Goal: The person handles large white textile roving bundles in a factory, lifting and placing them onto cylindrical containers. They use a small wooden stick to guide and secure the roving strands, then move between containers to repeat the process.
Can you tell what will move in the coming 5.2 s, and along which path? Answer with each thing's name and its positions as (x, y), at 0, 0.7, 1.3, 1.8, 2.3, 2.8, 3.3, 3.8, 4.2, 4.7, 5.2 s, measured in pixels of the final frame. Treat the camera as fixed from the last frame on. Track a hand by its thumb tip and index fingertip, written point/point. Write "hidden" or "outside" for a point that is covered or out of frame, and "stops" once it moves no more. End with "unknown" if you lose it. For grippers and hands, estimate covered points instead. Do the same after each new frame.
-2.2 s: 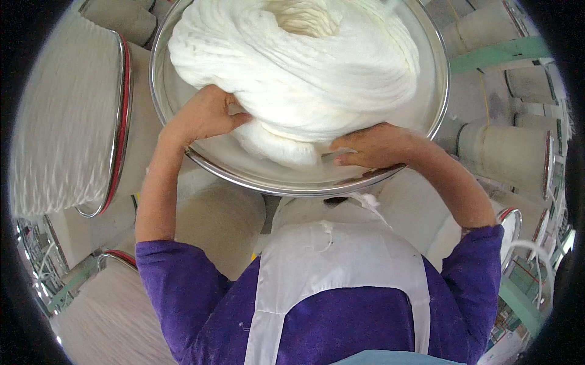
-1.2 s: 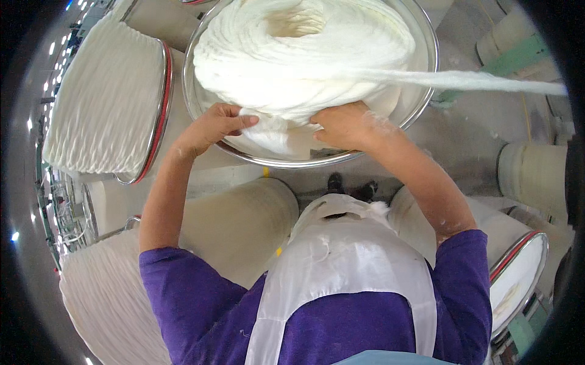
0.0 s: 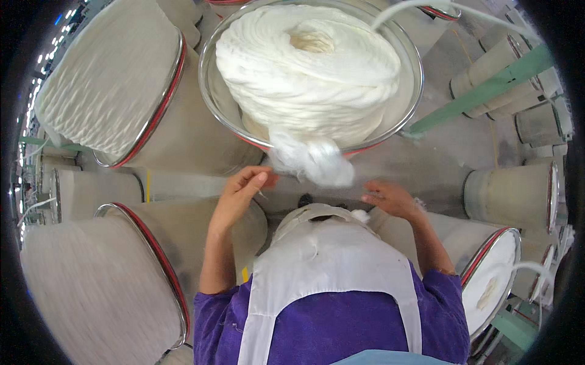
red-rimmed can of coiled white roving: (311, 82) (311, 82) (311, 82) (310, 82) (336, 107) (397, 134) (449, 150) (467, 158) (444, 153) stops
red-rimmed can of coiled white roving: (434, 14) (434, 14) (434, 14) (434, 14) (434, 14) (434, 14) (434, 14) (434, 14) (434, 14) outside (407, 10)
left hand: (265, 174)/(270, 170) (293, 171)/(299, 169) (186, 219)/(203, 202) (203, 226)/(201, 225) (229, 115)/(211, 94) (334, 58)/(334, 38) (429, 77)/(430, 59) (460, 96)/(456, 77) (401, 51)/(406, 50) (344, 25)/(346, 26) outside
right hand: (367, 197)/(369, 187) (323, 179)/(311, 176) (355, 168)/(343, 163) (384, 146)/(390, 124) (369, 223)/(389, 209) (363, 226)/(382, 222) (474, 215)/(470, 219) (525, 157)/(512, 154) (437, 5)/(441, 7) (411, 15)/(415, 26) (436, 9)/(434, 15)

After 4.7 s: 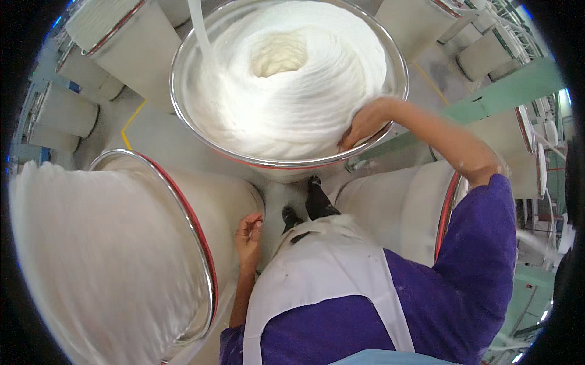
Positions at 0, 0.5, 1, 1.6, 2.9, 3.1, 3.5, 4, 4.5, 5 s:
red-rimmed can of coiled white roving: (288, 87) (305, 93) (298, 71) (311, 45) (291, 95) (290, 73) (291, 72) (311, 79) (304, 82) (304, 82)
left hand: (259, 223)/(258, 215) (273, 165)/(238, 162) (189, 107)/(180, 111) (364, 106)/(355, 102) (340, 154)/(321, 168) (351, 151)/(336, 156) (345, 142)/(333, 141) (338, 80)/(329, 79) (322, 87)/(317, 89) (331, 79)/(330, 77)
right hand: (342, 152)/(346, 143) (377, 98)/(366, 95) (390, 90)/(390, 76) (393, 92)/(397, 71) (351, 116)/(334, 107) (350, 101)/(333, 87) (356, 118)/(346, 109) (354, 135)/(346, 128) (291, 126)/(296, 131) (354, 130)/(353, 128)

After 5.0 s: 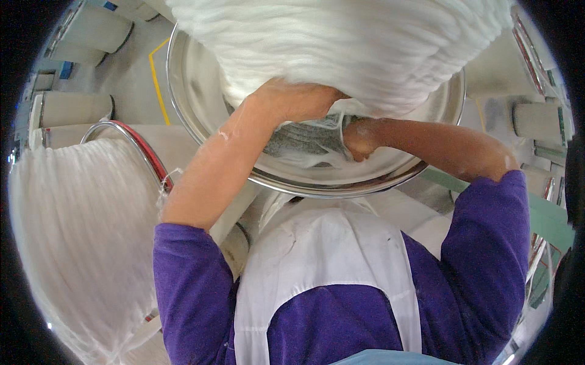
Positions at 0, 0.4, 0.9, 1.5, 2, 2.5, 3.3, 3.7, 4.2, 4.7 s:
red-rimmed can of coiled white roving: (318, 82) (324, 79) (307, 85) (315, 47) (314, 39) (324, 70) (323, 58) (328, 55) (328, 44) (358, 73)
left hand: (341, 100)/(346, 92) (334, 109)/(335, 98) (245, 82)/(243, 65) (332, 150)/(327, 147) (340, 138)/(331, 123) (343, 79)/(309, 70) (357, 74)/(357, 47) (356, 76)/(351, 49) (332, 82)/(315, 49) (331, 219)/(315, 205)
right hand: (358, 150)/(359, 146) (428, 143)/(429, 116) (350, 195)/(362, 177) (314, 135)/(315, 110) (317, 135)/(321, 120) (332, 151)/(335, 142) (419, 94)/(394, 95) (510, 150)/(504, 153) (465, 68)/(451, 51) (460, 153)/(457, 145)

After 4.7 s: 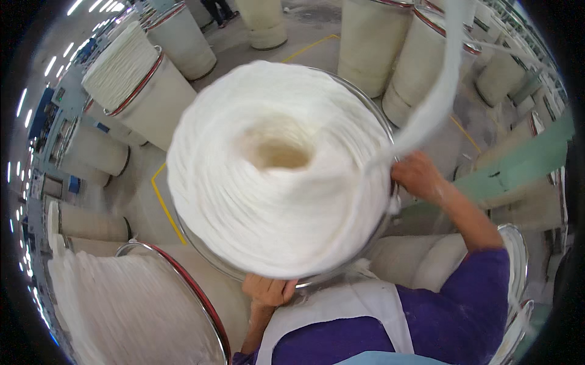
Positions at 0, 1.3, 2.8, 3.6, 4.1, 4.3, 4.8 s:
red-rimmed can of coiled white roving: (283, 173) (390, 160) (372, 201) (381, 198) (390, 201) stops
can with tall leaning heap of white roving: (146, 306) hidden (163, 354) (156, 307) (163, 362) (161, 356) (153, 331)
left hand: (297, 278)/(288, 273) (286, 111)/(289, 108) outside (249, 279)/(228, 266) outside outside/(117, 353) outside/(132, 361)
right hand: (401, 180)/(395, 176) (363, 252)/(371, 241) (375, 226)/(384, 223) (373, 228)/(382, 228) outside outside/(89, 357) (131, 320)/(121, 295)

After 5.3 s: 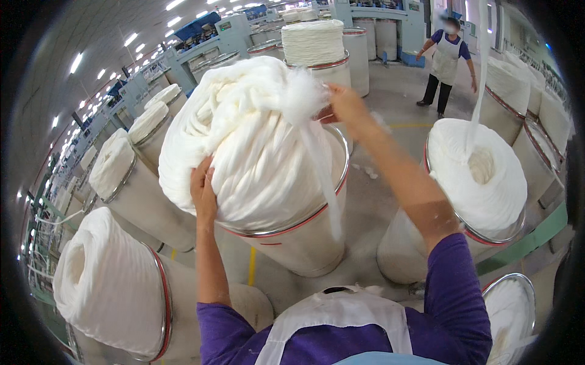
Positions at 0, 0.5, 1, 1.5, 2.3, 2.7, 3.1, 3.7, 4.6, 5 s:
small wad of white fibre: hidden hidden hidden hidden hidden hidden hidden (326, 172) (362, 155) (352, 182)
left hand: (210, 169)/(210, 158) (254, 150)/(254, 133) (241, 138)/(267, 139) (105, 152)/(119, 129) (202, 318)/(222, 307) (298, 280)/(302, 269) (257, 236)/(264, 236) (191, 108)/(183, 110) (252, 109)/(250, 106) (238, 118)/(241, 117)
right hand: (316, 92)/(310, 94) (301, 147)/(306, 134) (277, 243)/(276, 219) (297, 146)/(300, 117) (242, 201)/(237, 214) (276, 248)/(275, 254) (308, 183)/(318, 144) (329, 176)/(321, 163) (358, 164)/(355, 149) (350, 190)/(337, 177)

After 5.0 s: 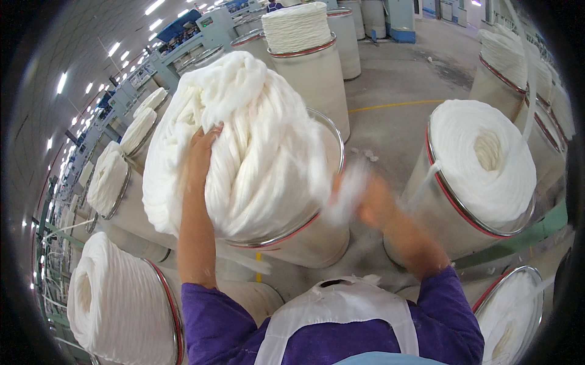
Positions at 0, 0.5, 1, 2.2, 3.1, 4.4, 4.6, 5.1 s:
left hand: (215, 126)/(220, 124) (219, 124)/(206, 108) (266, 125)/(237, 107) (273, 119)/(245, 94) (222, 110)/(207, 92) (237, 97)/(236, 104) (237, 96)/(237, 103) (240, 93)/(238, 102)
right hand: (346, 202)/(330, 188) (351, 187)/(348, 180) (385, 266)/(378, 267) (320, 134)/(317, 122) (302, 125)/(293, 107) (289, 109)/(273, 107) (292, 117)/(282, 108) (347, 239)/(342, 228)

